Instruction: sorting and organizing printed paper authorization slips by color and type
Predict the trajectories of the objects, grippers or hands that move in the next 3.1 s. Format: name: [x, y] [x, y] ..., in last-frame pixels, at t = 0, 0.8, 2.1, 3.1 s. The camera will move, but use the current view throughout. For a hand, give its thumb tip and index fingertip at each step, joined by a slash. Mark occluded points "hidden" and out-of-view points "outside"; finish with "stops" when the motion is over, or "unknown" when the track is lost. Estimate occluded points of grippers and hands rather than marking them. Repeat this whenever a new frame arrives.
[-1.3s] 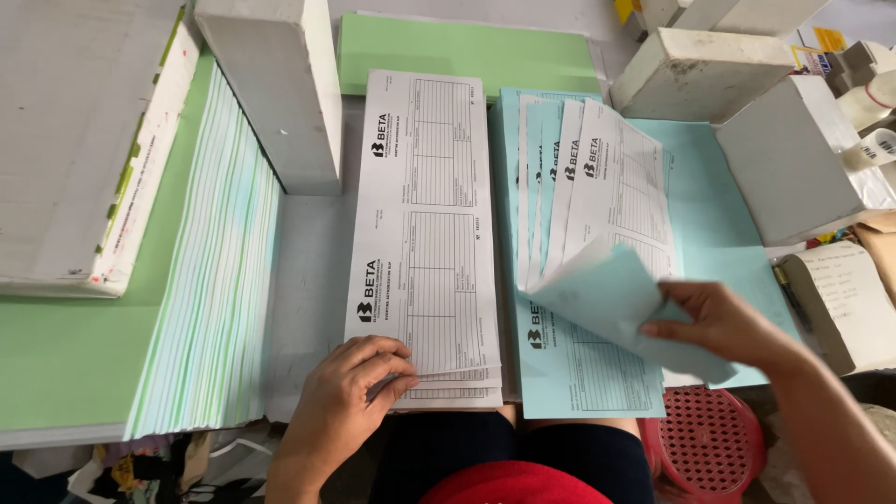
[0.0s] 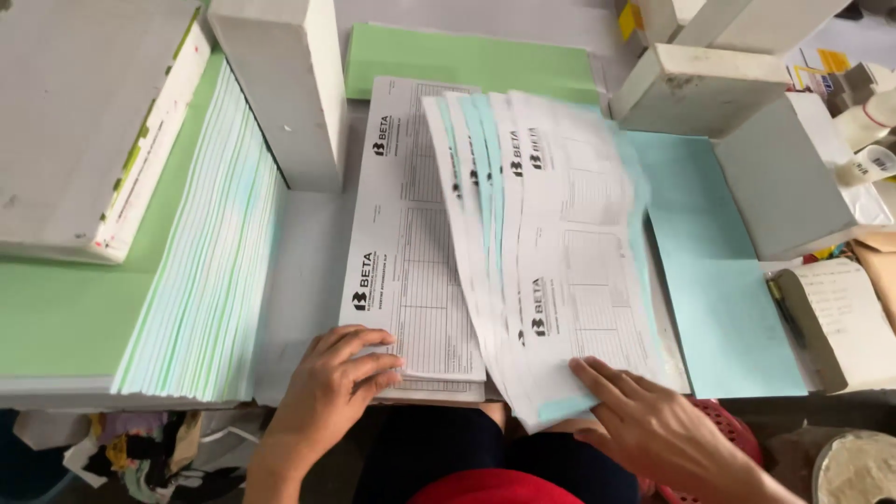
fanned bunch of white and blue slips: [553, 252] [549, 243] [420, 211] [551, 273]
left hand: [395, 381]/[394, 362] [390, 371]/[385, 362] [384, 366]/[383, 352] [398, 372]/[394, 325]
right hand: [601, 422]/[602, 404] [599, 360]/[603, 354] [426, 371]/[439, 339] [567, 426]/[569, 408]

